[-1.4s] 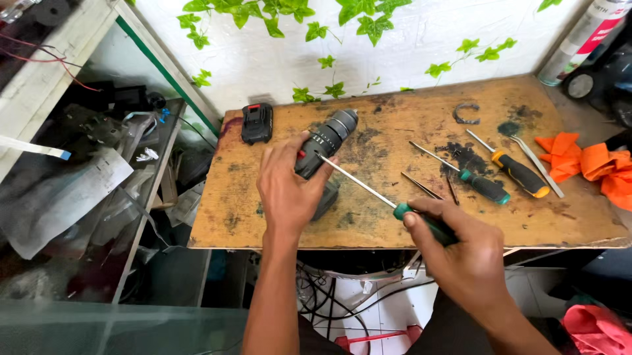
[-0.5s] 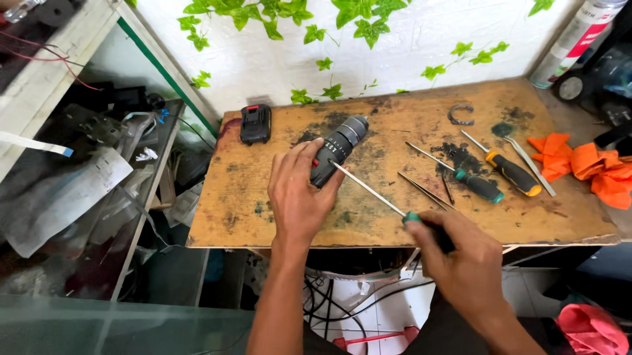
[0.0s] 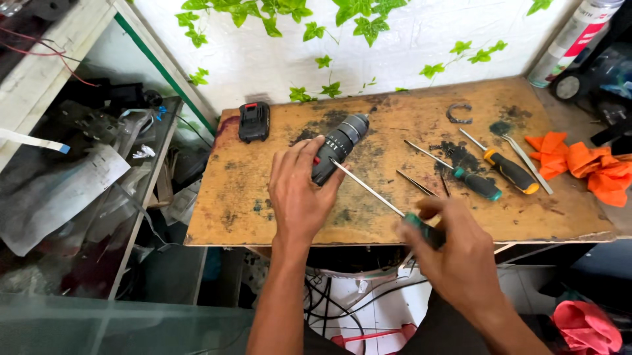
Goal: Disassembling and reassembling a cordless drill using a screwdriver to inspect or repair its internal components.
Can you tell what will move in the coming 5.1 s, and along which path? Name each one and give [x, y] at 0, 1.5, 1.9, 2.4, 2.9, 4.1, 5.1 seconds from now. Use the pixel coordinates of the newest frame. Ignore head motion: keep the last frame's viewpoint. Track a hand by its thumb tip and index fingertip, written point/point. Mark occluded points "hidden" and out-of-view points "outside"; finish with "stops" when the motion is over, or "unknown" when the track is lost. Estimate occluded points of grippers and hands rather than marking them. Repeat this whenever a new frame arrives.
gray and red cordless drill: [335, 150] [304, 130] [304, 129] [304, 130] [301, 136] stops
long green-handled screwdriver: [409, 219] [383, 155] [385, 154] [382, 154] [381, 156] [377, 156] [379, 161]
left hand: [343, 168]/[322, 138] [312, 145]/[288, 128] [313, 142]/[287, 126] [315, 144]/[285, 126] [310, 147]/[276, 132] stops
right hand: [415, 220]/[415, 214] [386, 162]/[398, 147] [375, 176]/[399, 137] [373, 150]/[392, 141] [364, 159]/[387, 147] [361, 155]/[386, 144] [377, 173]/[384, 163]

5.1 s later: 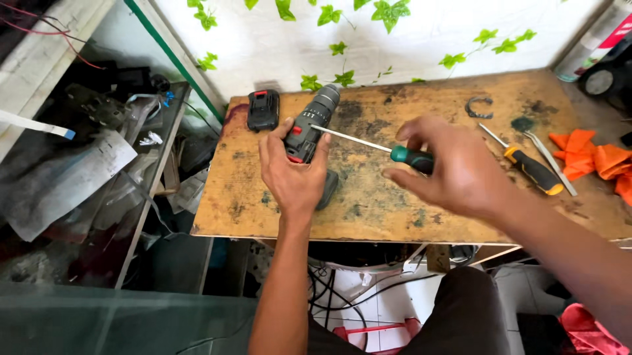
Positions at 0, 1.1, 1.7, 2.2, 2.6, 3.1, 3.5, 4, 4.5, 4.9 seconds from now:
long green-handled screwdriver: [397, 153] [434, 162] [457, 213] [461, 219] [463, 229] [461, 233] [461, 236] [445, 221] [399, 186] [394, 185]
small dark screw: hidden hidden [408, 176] [398, 171] [388, 181] [385, 182] [385, 178] [361, 165] hidden hidden
left hand: [325, 135]/[291, 120] [329, 140]/[294, 124] [330, 136]/[304, 114] [370, 172]/[382, 178] [384, 178]/[394, 180] [375, 172]/[380, 173] [377, 173]/[383, 178] [366, 180]/[374, 167] [321, 153]/[271, 122] [317, 148]/[286, 128]
right hand: [395, 166]/[402, 155] [422, 184]/[423, 160] [454, 225]/[454, 207] [459, 231]/[459, 213] [462, 247]/[459, 223] [461, 250]/[457, 225] [457, 252]/[455, 231] [444, 238]/[445, 219] [403, 199]/[395, 183] [388, 196]/[384, 180]

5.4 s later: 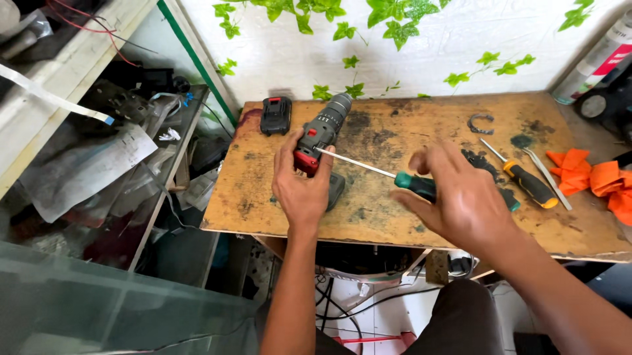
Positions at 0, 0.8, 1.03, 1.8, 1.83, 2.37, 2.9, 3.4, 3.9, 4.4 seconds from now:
gray and red cordless drill: [320, 134] [321, 135] [322, 134] [323, 134] [323, 133] [322, 134] [320, 135] [356, 146] [315, 136] [243, 164]
long green-handled screwdriver: [401, 178] [394, 180] [394, 185] [394, 187] [395, 186] [398, 177] [390, 179] [410, 212] [402, 207] [369, 164]
left hand: [328, 150]/[301, 131] [333, 150]/[301, 133] [334, 150]/[302, 132] [335, 152]/[302, 134] [335, 151]/[303, 134] [334, 152]/[302, 134] [333, 151]/[301, 136] [343, 169]/[308, 156] [334, 151]/[315, 146] [266, 158]/[269, 172]
right hand: [391, 200]/[418, 171] [391, 194]/[405, 179] [392, 180]/[401, 182] [392, 185]/[397, 190] [392, 193]/[397, 187] [398, 191]/[397, 181] [393, 192]/[383, 181] [414, 209]/[417, 200] [404, 217]/[411, 201] [381, 182]/[381, 168]

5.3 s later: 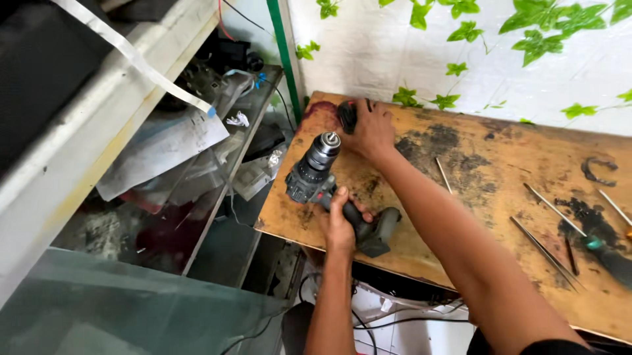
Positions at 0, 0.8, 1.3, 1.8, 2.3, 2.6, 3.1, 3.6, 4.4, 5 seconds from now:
gray and red cordless drill: [318, 182] [302, 183] [313, 187] [306, 188] [313, 182] [313, 184] [324, 189] [388, 171] [447, 206] [453, 292]
black drill battery pack with red button: [350, 115] [434, 134] [421, 187] [408, 217] [422, 211] [409, 225] [428, 252] [418, 260] [402, 273] outside
left hand: [346, 187]/[351, 198] [324, 176]/[335, 189] [341, 180]/[347, 196] [338, 184]/[337, 197] [347, 180]/[353, 198] [344, 175]/[360, 197] [357, 188]/[346, 197] [402, 216]/[368, 203] [406, 133]/[410, 121] [393, 215]/[398, 221]
right hand: [339, 133]/[358, 108] [401, 153]/[464, 121] [468, 172]/[458, 174] [421, 179]/[418, 192] [444, 206]/[445, 179] [435, 217]/[425, 191] outside/[530, 169] [363, 257]/[395, 181] [396, 223]/[397, 239] [403, 311]/[407, 338]

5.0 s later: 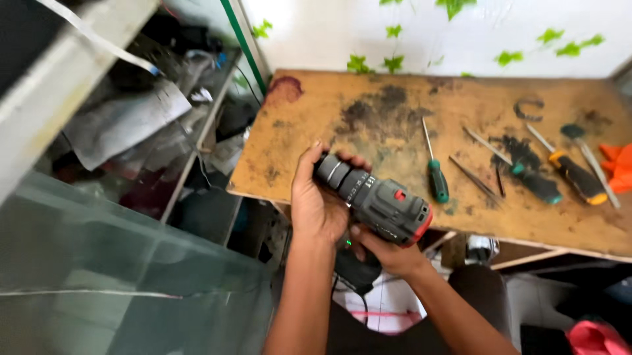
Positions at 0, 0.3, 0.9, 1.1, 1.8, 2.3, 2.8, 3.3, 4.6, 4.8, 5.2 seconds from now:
gray and red cordless drill: [380, 204] [379, 264] [398, 305] [398, 304] [401, 302] [401, 306] [399, 304] [402, 304] stops
black drill battery pack with red button: [355, 268] [384, 329] [390, 354] [390, 352] [393, 350] stops
left hand: [322, 143]/[329, 148] [320, 218]/[323, 237] [349, 252]/[350, 268] [349, 251]/[350, 267] [352, 252]/[353, 267] [353, 255]/[354, 270] [350, 255]/[351, 270] [355, 255]/[355, 270] stops
right hand: [346, 228]/[352, 252] [372, 293]/[376, 276] [377, 321]/[384, 337] [376, 321]/[386, 336] [379, 323]/[381, 333] [379, 322]/[385, 335] [376, 329]/[380, 317] [379, 325]/[383, 331] [383, 321]/[388, 335] stops

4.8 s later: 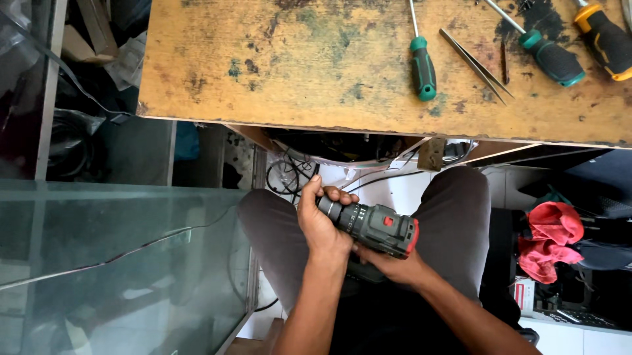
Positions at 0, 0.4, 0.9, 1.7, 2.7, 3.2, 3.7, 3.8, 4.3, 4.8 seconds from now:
gray and red cordless drill: [377, 227] [375, 228] [359, 176] outside outside outside outside outside outside outside
black drill battery pack with red button: [365, 272] [365, 273] [351, 210] [318, 63] [318, 68] [335, 51] [334, 50] [332, 39] [300, 42] [290, 41]
left hand: [320, 177]/[321, 195] [319, 177]/[320, 194] [238, 84]/[242, 102] outside outside [331, 8]/outside outside/[342, 22] [348, 7]/outside outside outside
right hand: [352, 243]/[358, 257] [352, 245]/[358, 260] [328, 194]/[316, 160] outside outside/[285, 0] [342, 42]/outside [391, 81]/[403, 42] [396, 77]/[398, 51] [416, 72]/[403, 55] [413, 74]/[399, 58]

